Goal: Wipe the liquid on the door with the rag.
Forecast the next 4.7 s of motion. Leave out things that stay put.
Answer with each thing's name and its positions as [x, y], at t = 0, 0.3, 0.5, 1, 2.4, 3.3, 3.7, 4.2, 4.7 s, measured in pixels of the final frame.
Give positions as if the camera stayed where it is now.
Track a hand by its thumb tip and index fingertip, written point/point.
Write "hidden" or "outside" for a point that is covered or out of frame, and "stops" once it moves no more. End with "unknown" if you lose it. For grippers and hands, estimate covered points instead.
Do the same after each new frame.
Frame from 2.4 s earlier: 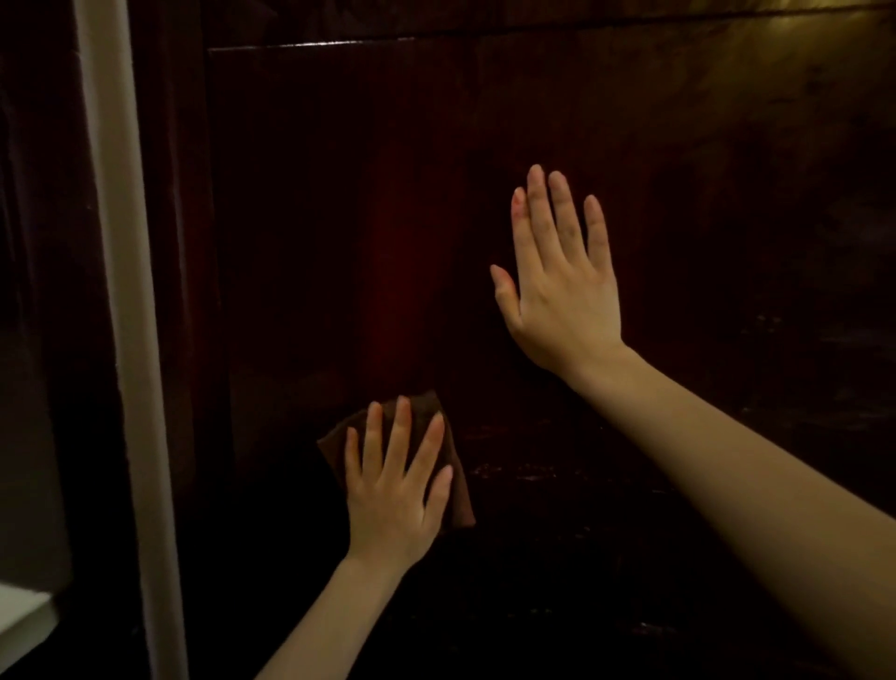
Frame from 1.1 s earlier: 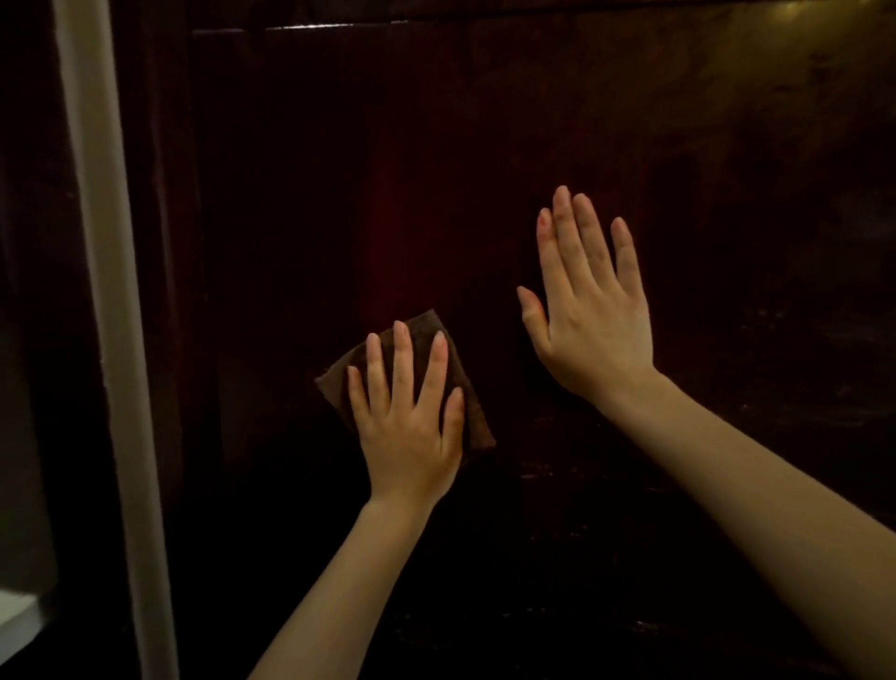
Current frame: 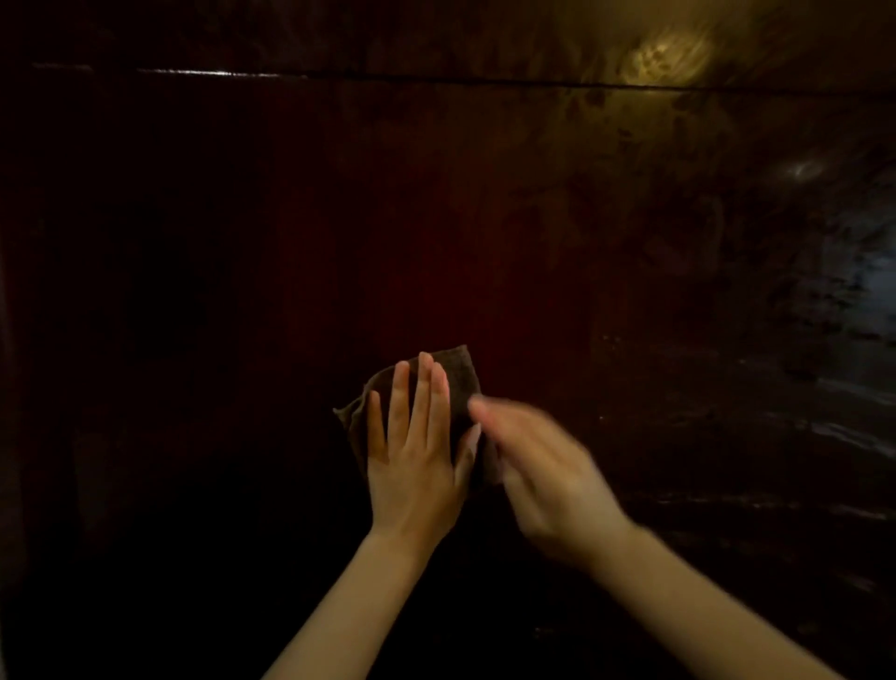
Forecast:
brown cleaning rag: [417, 421] [429, 428] [460, 380] [495, 446] [554, 401] [641, 333] [607, 411] [650, 406] [706, 417]
left hand: [469, 423]/[430, 358] [383, 454]/[364, 388] [331, 379]/[292, 318] [342, 376]/[317, 318] [453, 354]/[443, 292] [454, 357]/[444, 290] [453, 360]/[441, 292] [568, 332]/[557, 271] [599, 332]/[585, 274]
right hand: [496, 439]/[473, 383] [467, 448]/[463, 384] [447, 382]/[474, 332] [451, 453]/[465, 396] [524, 401]/[547, 345] [605, 329]/[619, 271] [576, 414]/[557, 360] [613, 409]/[603, 350] [666, 420]/[652, 365]

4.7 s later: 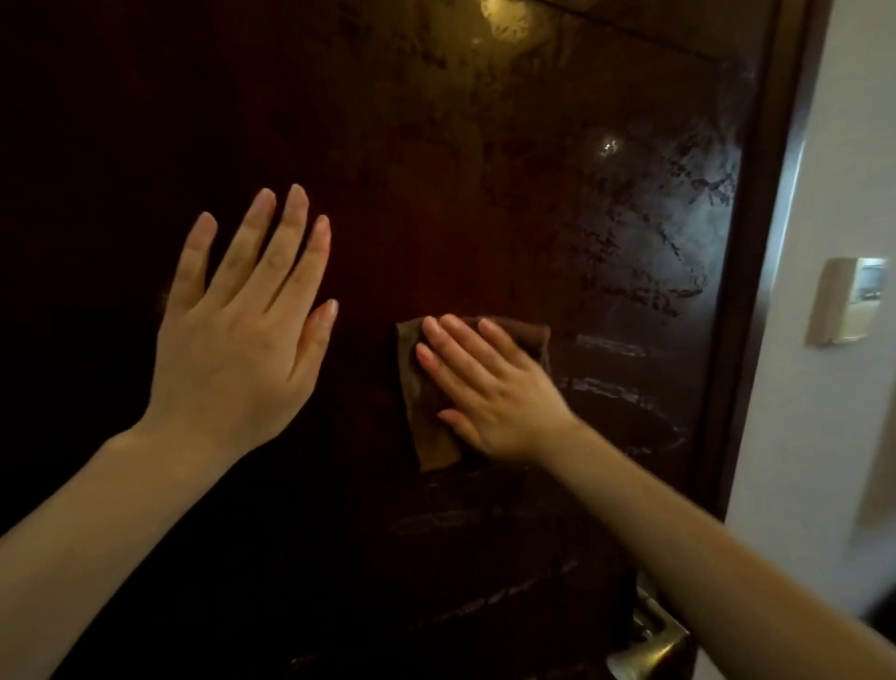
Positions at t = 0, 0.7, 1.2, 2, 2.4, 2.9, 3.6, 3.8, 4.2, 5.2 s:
brown cleaning rag: [472, 386] [555, 348] [585, 358] [582, 356] [700, 329] [686, 410] [615, 423] [587, 483] [570, 407] [506, 472]
left hand: [329, 292]/[311, 209] [416, 316]/[406, 242] [458, 323]/[461, 253] [501, 340]/[498, 267] [503, 337]/[501, 267] [499, 340]/[497, 273] [500, 339]/[502, 271] [500, 340]/[502, 272] [500, 338]/[502, 272] [369, 392]/[372, 317]
right hand: [432, 394]/[418, 329] [530, 342]/[553, 286] [563, 349]/[588, 301] [560, 347]/[578, 296] [685, 313]/[715, 281] [676, 395]/[705, 369] [598, 411]/[633, 377] [564, 468]/[602, 427] [544, 393]/[584, 349] [480, 452]/[522, 404]

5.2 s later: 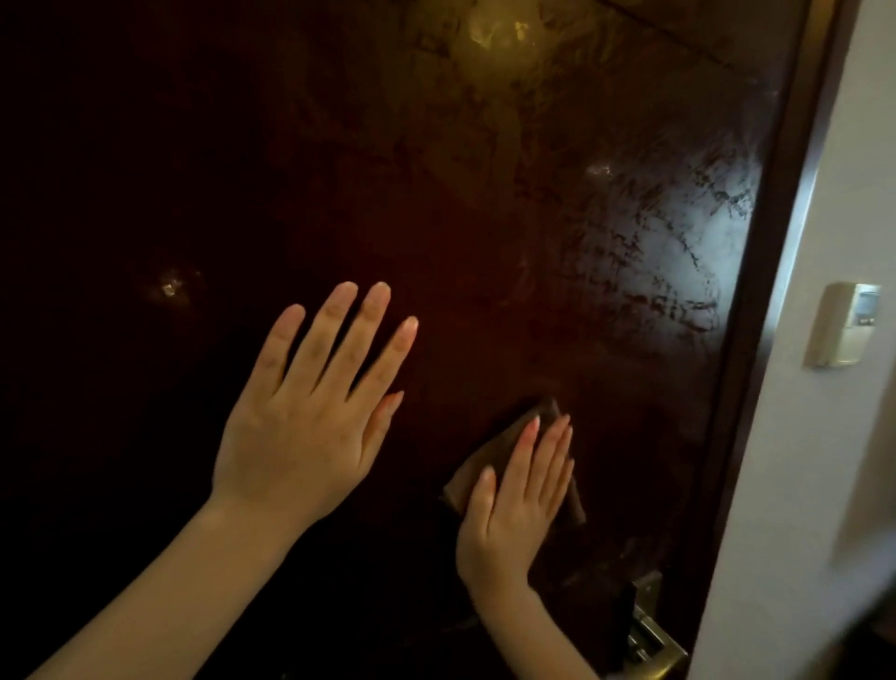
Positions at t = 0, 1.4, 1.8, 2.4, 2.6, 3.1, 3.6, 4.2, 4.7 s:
brown cleaning rag: [521, 480] [230, 587] [165, 546] [37, 600] outside outside outside outside outside
left hand: [388, 386]/[396, 308] outside outside outside outside outside outside outside outside
right hand: [493, 457]/[539, 409] [158, 609]/[146, 524] [82, 556]/[79, 462] outside outside outside [5, 537]/outside [10, 526]/outside [2, 532]/outside

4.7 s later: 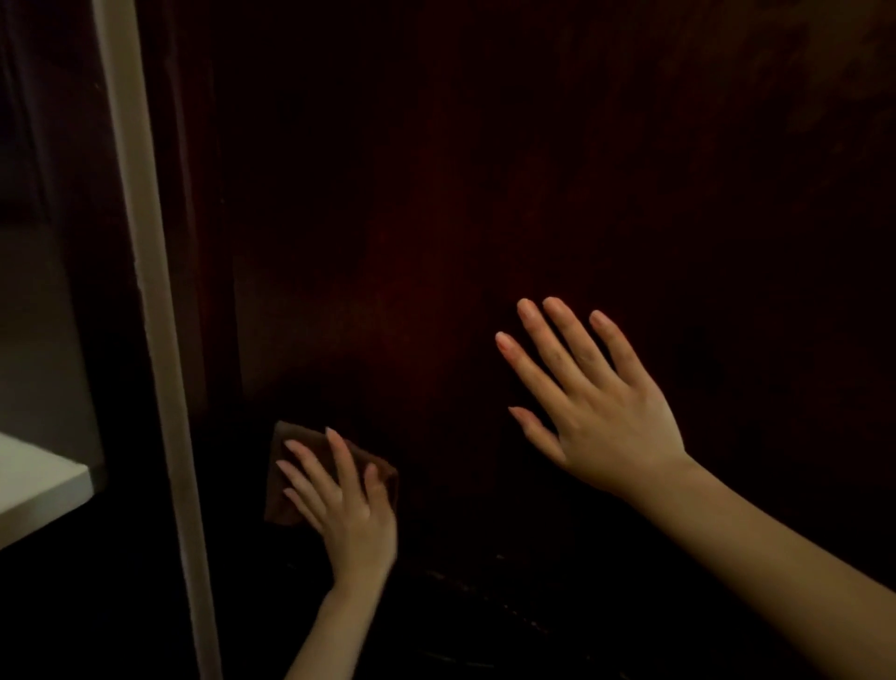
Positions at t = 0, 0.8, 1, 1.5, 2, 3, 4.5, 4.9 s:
brown cleaning rag: [329, 481] [373, 423] [319, 545] [319, 546] [311, 511] [408, 579] [377, 608] [404, 594]
left hand: [370, 464]/[324, 432] [421, 437]/[399, 375] [363, 551]/[343, 494] [354, 557]/[338, 496] [346, 517]/[323, 458] [445, 594]/[449, 539] [426, 616]/[408, 569] [453, 604]/[435, 552]
right hand: [515, 395]/[510, 318] [562, 413]/[591, 338] [564, 524]/[594, 441] [570, 615]/[604, 552] [574, 595]/[607, 533] [572, 603]/[603, 542] [574, 588]/[605, 522] [575, 590]/[606, 525]

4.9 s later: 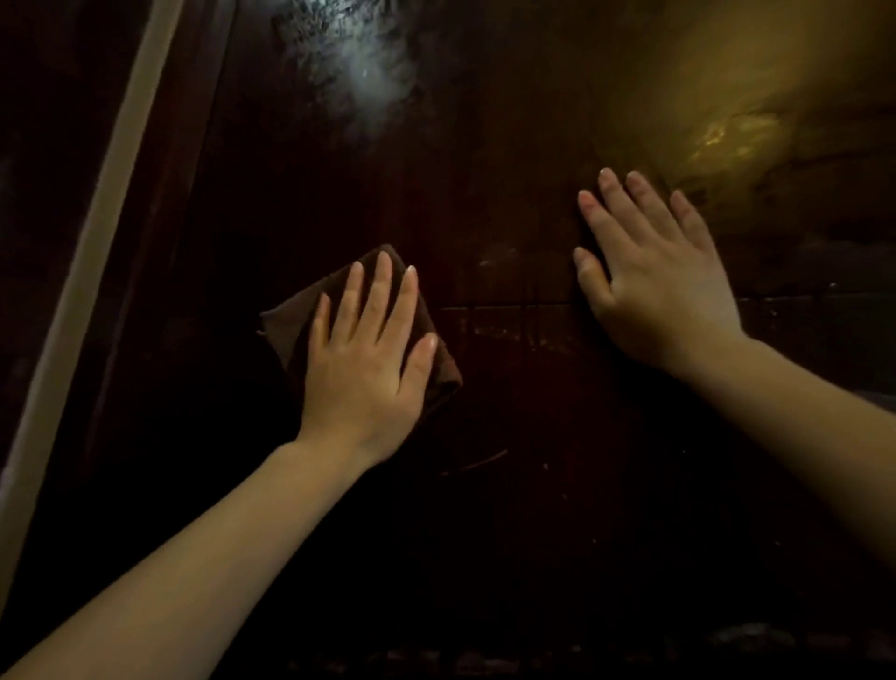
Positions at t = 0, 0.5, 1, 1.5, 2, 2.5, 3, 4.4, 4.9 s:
brown cleaning rag: [364, 344] [421, 315] [459, 316] [512, 356] [520, 345] [516, 346] [568, 280] [801, 322] [786, 363]
left hand: [433, 335]/[406, 260] [493, 300]/[459, 226] [523, 290]/[496, 230] [594, 360]/[573, 289] [592, 346]/[574, 282] [497, 289]/[458, 203] [436, 334]/[406, 273] [597, 382]/[566, 318] [595, 387]/[564, 318]
right hand: [575, 249]/[584, 180] [598, 221]/[622, 156] [623, 223]/[663, 154] [629, 244]/[649, 167] [649, 251]/[649, 178] [550, 308]/[551, 246] [513, 279]/[534, 223] [744, 345]/[744, 248] [682, 333]/[718, 254]

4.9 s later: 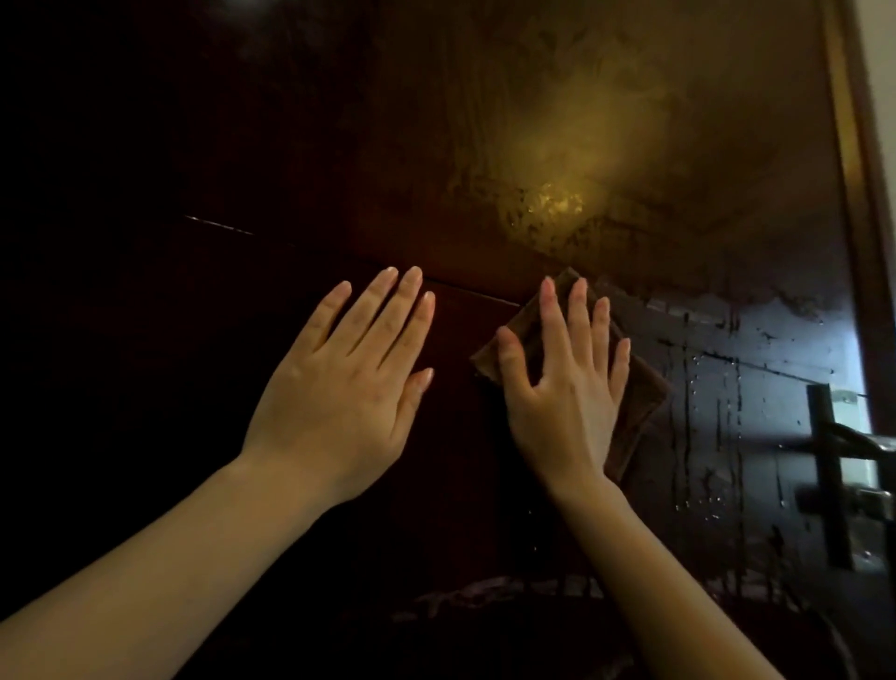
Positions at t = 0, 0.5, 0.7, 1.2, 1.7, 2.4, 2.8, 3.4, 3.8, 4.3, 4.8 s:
brown cleaning rag: [571, 372] [571, 405] [597, 406] [601, 376] [607, 347] [761, 334] [795, 352] [787, 369] [702, 401] [629, 474] [658, 530]
left hand: [425, 365]/[412, 292] [425, 365]/[412, 291] [427, 366]/[412, 293] [503, 348]/[475, 285] [496, 353]/[470, 288] [576, 354]/[537, 295] [589, 359]/[561, 295] [588, 359]/[565, 295] [562, 393]/[546, 330] [544, 416]/[526, 346] [547, 421]/[528, 350]
right hand: [508, 330]/[547, 272] [510, 384]/[543, 317] [545, 391]/[551, 327] [553, 363]/[547, 301] [561, 303]/[580, 244] [746, 287]/[764, 258] [788, 295]/[816, 288] [784, 321]/[820, 319] [675, 382]/[697, 322] [579, 462]/[595, 392] [600, 519]/[601, 445]

